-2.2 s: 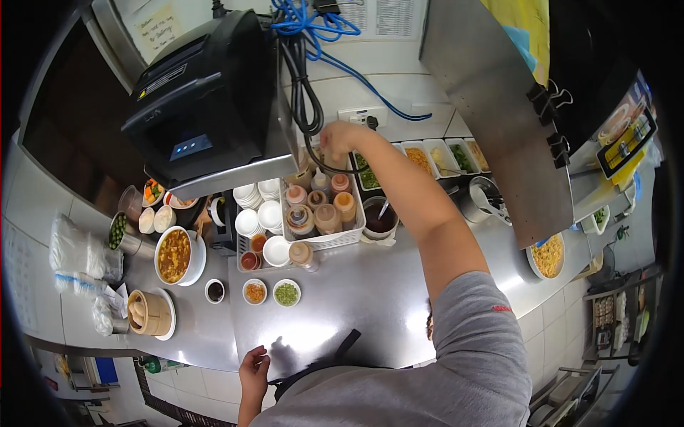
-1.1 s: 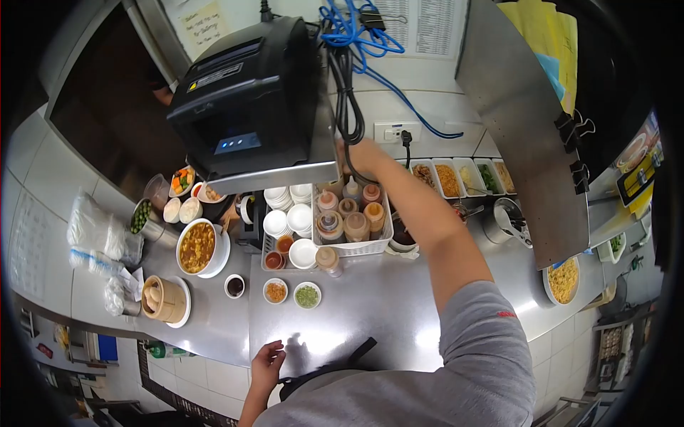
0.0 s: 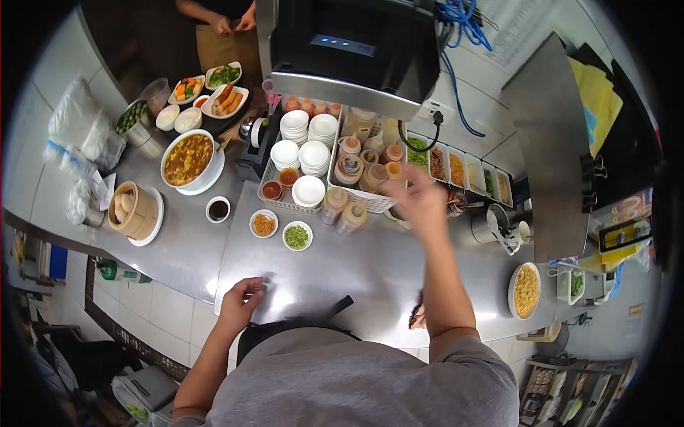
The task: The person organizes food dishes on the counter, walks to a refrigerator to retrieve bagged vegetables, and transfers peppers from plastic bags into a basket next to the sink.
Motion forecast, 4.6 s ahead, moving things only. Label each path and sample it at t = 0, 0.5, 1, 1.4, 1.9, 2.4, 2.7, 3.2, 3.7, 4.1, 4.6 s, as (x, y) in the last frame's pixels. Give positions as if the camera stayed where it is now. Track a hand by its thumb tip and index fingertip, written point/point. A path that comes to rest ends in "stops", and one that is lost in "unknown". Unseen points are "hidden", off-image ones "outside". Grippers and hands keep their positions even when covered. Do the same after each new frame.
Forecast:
clear squeeze bottle with blue label: hidden hidden hidden hidden (387, 138) (442, 206) (377, 229) stops
white plate of fried rice: (525, 290) (525, 290) (525, 290) (525, 290) (525, 290) (525, 290) (525, 290) (525, 290) (513, 290) (475, 325) (380, 326)
left hand: (261, 292)/(260, 280) (260, 286)/(260, 275) (256, 276)/(256, 267) (256, 276)/(257, 267) (259, 277)/(260, 266) (270, 293)/(271, 281) (274, 312)/(277, 302) (272, 324)/(270, 310) (300, 327)/(299, 312) (309, 323)/(311, 311) (266, 354)/(274, 344)
right hand: (392, 184)/(405, 167) (364, 115)/(365, 94) (370, 108)/(372, 89) (383, 98)/(387, 84) (388, 135)/(383, 117) (453, 204)/(461, 198) (391, 237)/(402, 221) (510, 306)/(508, 302) (505, 299)/(502, 292) (463, 357)/(467, 338) (377, 363)/(376, 357)

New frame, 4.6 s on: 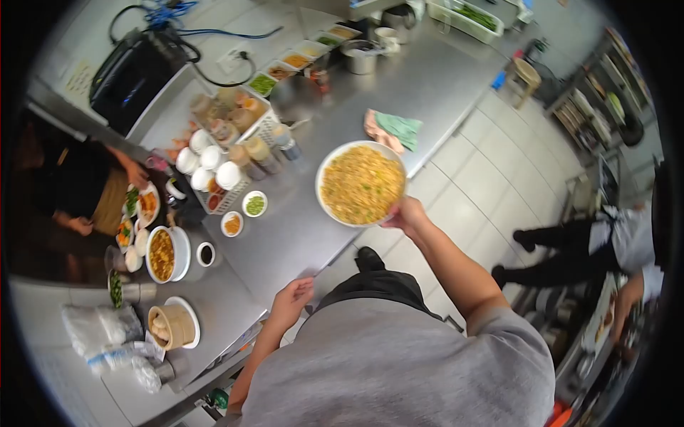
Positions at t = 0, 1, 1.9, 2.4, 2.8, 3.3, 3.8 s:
white plate of fried rice: (361, 184) (339, 174) (339, 174) (339, 174) hidden hidden hidden
left hand: (312, 290)/(312, 278) (404, 220)/(397, 213) (385, 241)/(377, 234) (293, 387)/(286, 384) (290, 402)/(299, 404) outside outside
right hand: (391, 205)/(387, 203) (429, 169)/(426, 160) (434, 121)/(433, 118) (219, 188)/(217, 155) (240, 411)/(236, 412) outside outside

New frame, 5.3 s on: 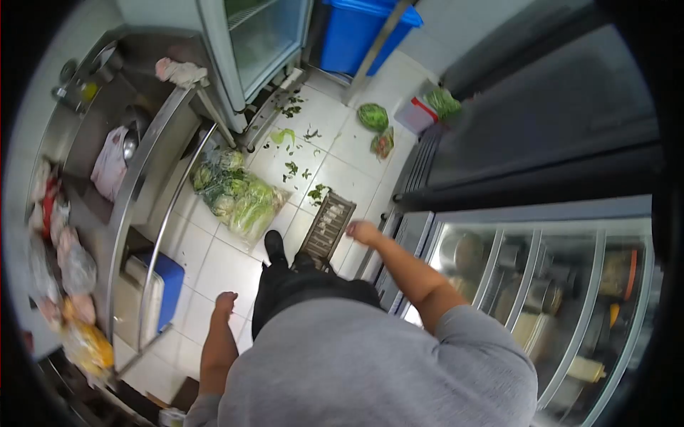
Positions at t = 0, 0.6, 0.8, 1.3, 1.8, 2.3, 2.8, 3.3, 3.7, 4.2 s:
bag of green lettuce: (372, 116) (372, 116) (372, 116) (372, 116) (378, 116) (427, 69) (457, 59) (457, 59) (457, 59) hidden
bag of bell peppers: (383, 143) (383, 143) (383, 143) (383, 143) (383, 141) (393, 131) (419, 115) (440, 83) (435, 57) (424, 50)
glass refrigerator door: (260, 37) (260, 37) (260, 37) (260, 37) (260, 37) (260, 37) (260, 37) (260, 37) outside outside
left hand: (237, 291)/(237, 295) (247, 151)/(247, 155) (308, 127)/(301, 129) (362, 101)/(357, 99) (376, 118)/(378, 113) (429, 77)/(429, 77) (432, 87)/(429, 88) outside unknown
right hand: (348, 235)/(348, 230) (406, 208)/(407, 211) (418, 167)/(418, 168) (415, 128)/(415, 129) (386, 137)/(395, 137) (400, 120)/(400, 127) (427, 102)/(427, 110) (444, 77)/(447, 80) (443, 57)/(441, 59) (439, 52)/(436, 53)

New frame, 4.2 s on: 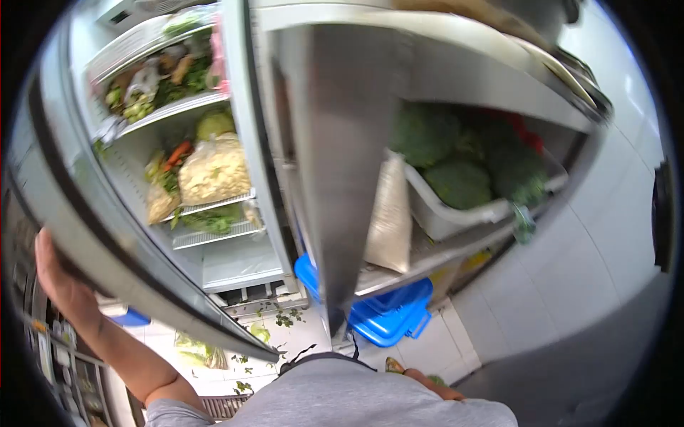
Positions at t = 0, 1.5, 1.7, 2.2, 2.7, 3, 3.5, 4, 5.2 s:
bag of bell peppers: (394, 366) (86, 280) (82, 286) (89, 293) (87, 288) (85, 287) (85, 287) (87, 287) (90, 281)
glass refrigerator door: (112, 230) (69, 214) stops
white plastic basket of red chilies: (134, 45) (134, 45) (134, 43) (169, 7) (171, 82) (175, 100) (185, 139) (200, 129) (211, 133)
bunch of loose leafy herbs: (171, 181) (171, 181) (171, 181) (171, 181) (171, 181) (171, 181) (171, 181) (171, 181) (156, 196)
left hand: (44, 239)/(54, 219) (70, 273)/(62, 273) (70, 283)/(60, 282) (76, 291)/(66, 292) (75, 284)/(64, 284) (75, 282)/(64, 279) (73, 280)/(64, 280) (76, 279)/(66, 278) (81, 271)/(70, 269)
right hand: (400, 384)/(405, 378) (89, 86)/(84, 62) (124, 47)/(134, 29) outside (164, 87)/(169, 82) (169, 102)/(174, 91) (178, 145)/(180, 140) (196, 127)/(197, 122) (163, 190)/(157, 187)

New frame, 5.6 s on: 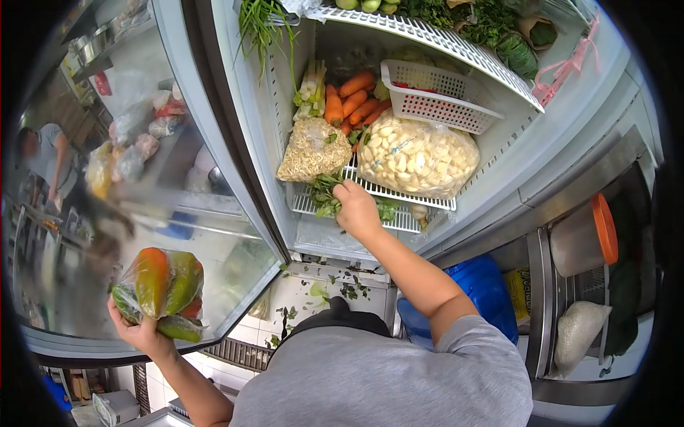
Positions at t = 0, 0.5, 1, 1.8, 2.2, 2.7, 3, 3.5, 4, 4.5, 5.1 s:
bag of bell peppers: (160, 291) (164, 306) (164, 319) (171, 309) (175, 308) (169, 320) (185, 327) (211, 326) (215, 328) (209, 344) (200, 342)
bunch of loose leafy herbs: (326, 194) (341, 125) (303, 254) (295, 227) (305, 188) (307, 269) (322, 250) (313, 245) (298, 216) (330, 148) (332, 284)
bag of bean sprouts: (313, 152) (313, 152) (313, 152) (313, 152) (313, 152) (313, 152) (313, 152) (313, 152) (313, 152) (313, 152) (317, 305)
left hand: (148, 299)/(121, 284) (151, 313)/(127, 299) (152, 326)/(129, 312) (156, 320)/(133, 304) (161, 319)/(138, 303) (161, 328)/(139, 311) (176, 339)/(160, 325) (205, 336)/(188, 327) (211, 337)/(195, 327) (201, 351)/(186, 340) (193, 345)/(178, 332)
right hand: (345, 203)/(339, 192) (350, 122)/(350, 122) (321, 249)/(305, 246) (308, 227)/(301, 222) (304, 171)/(307, 158) (313, 270)/(308, 259) (327, 256)/(324, 245) (318, 251)/(316, 241) (306, 211)/(298, 204) (325, 140)/(318, 118) (320, 277)/(329, 277)

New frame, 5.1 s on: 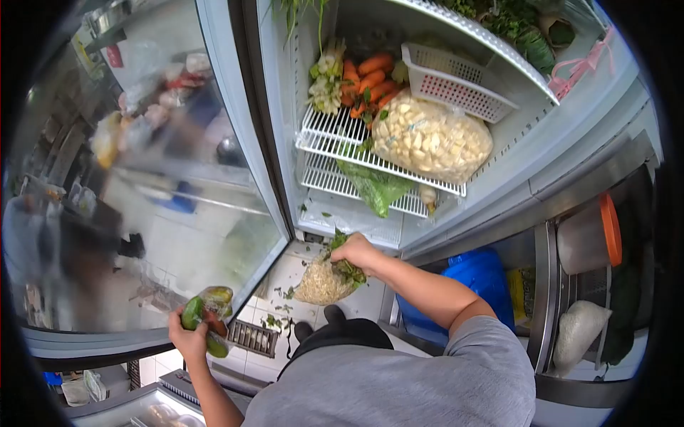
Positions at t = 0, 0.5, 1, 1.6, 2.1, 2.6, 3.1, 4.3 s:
bag of bell peppers: (208, 317) (204, 312) (205, 310) (380, 138) (381, 127) stops
bunch of loose leafy herbs: (344, 259) (383, 241) (362, 186) (445, 240) (500, 256) (505, 248) (511, 232) (505, 241)
bag of bean sprouts: (325, 281) (381, 237) (392, 229) stops
left hand: (201, 320)/(185, 308) (197, 316)/(183, 303) (199, 315)/(186, 302) (338, 149)/(343, 115) (502, 79)/(484, 52) unknown
right hand: (332, 252)/(340, 253) (376, 239)/(379, 233) (364, 175)/(370, 149) (440, 221)/(440, 212) (501, 235)/(504, 228) (508, 225)/(511, 217) (512, 213)/(516, 207) (505, 224)/(510, 217)

